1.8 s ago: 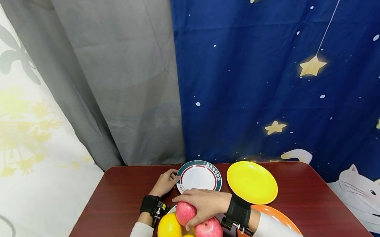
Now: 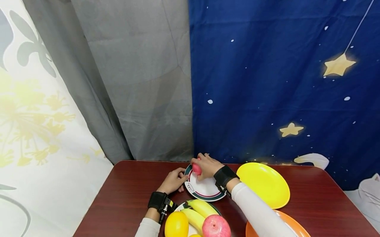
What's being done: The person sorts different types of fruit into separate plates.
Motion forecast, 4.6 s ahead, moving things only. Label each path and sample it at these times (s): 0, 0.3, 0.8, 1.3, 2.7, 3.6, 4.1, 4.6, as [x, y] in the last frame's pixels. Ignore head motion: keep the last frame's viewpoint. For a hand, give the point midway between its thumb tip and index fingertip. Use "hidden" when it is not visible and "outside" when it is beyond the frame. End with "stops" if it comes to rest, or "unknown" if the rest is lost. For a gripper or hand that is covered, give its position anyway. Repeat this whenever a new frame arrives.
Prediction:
red apple: [216, 227] [216, 227] [216, 227] [216, 227] [219, 164] [215, 173] [218, 173] [218, 173]
right hand: [197, 172] [198, 172] [200, 171] [209, 228] [217, 168] [212, 173] [264, 163] [283, 176]

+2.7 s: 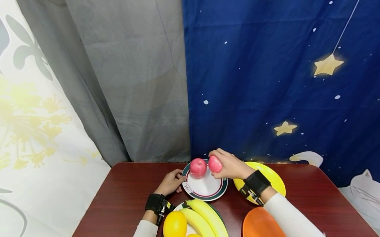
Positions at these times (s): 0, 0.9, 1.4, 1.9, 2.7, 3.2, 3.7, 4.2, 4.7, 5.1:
red apple: [216, 164] [212, 172] stops
yellow lemon: [194, 236] [194, 236] [194, 236] [194, 236] [194, 236] outside outside outside outside [232, 181]
left hand: [188, 175] [188, 175] [188, 175] [187, 176] [182, 173] outside outside outside outside [247, 189]
right hand: [213, 168] [209, 173] [259, 162] [279, 175] [276, 176] stops

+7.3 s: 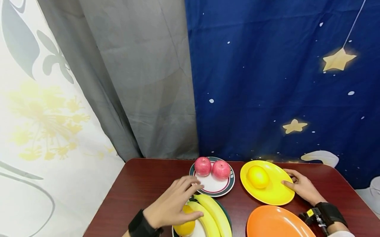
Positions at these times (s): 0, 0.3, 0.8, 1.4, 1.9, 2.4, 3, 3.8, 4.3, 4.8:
yellow lemon: [185, 222] [184, 221] [186, 222] [187, 222] [216, 189] [270, 175] [285, 193] [274, 191] stops
left hand: [207, 201] [198, 219] [199, 226] [200, 226] [230, 195] [283, 181] [297, 199] [287, 188] [238, 184] [217, 217]
right hand: [286, 176] [286, 176] [286, 176] [286, 176] [285, 176] [287, 175] [287, 177] [289, 177] [300, 197] [297, 208]

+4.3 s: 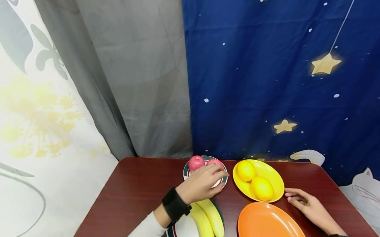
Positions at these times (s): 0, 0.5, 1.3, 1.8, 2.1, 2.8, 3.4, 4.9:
yellow banana: [202, 221] [202, 221] [199, 225] [218, 220] [261, 221] outside [266, 236] [253, 234]
yellow banana: [212, 213] [212, 213] [212, 213] [212, 213] [212, 213] [212, 213] [212, 213] [213, 221]
left hand: [230, 181] [210, 214] [208, 233] [221, 223] [263, 225] outside [275, 236] [213, 219]
right hand: [289, 193] [286, 204] [282, 211] stops

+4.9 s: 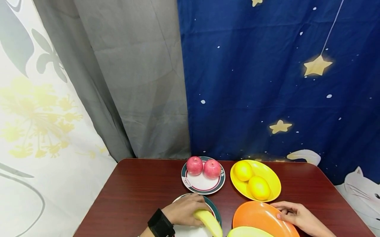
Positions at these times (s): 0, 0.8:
yellow banana: [205, 217] [265, 203]
left hand: [210, 219] [262, 204]

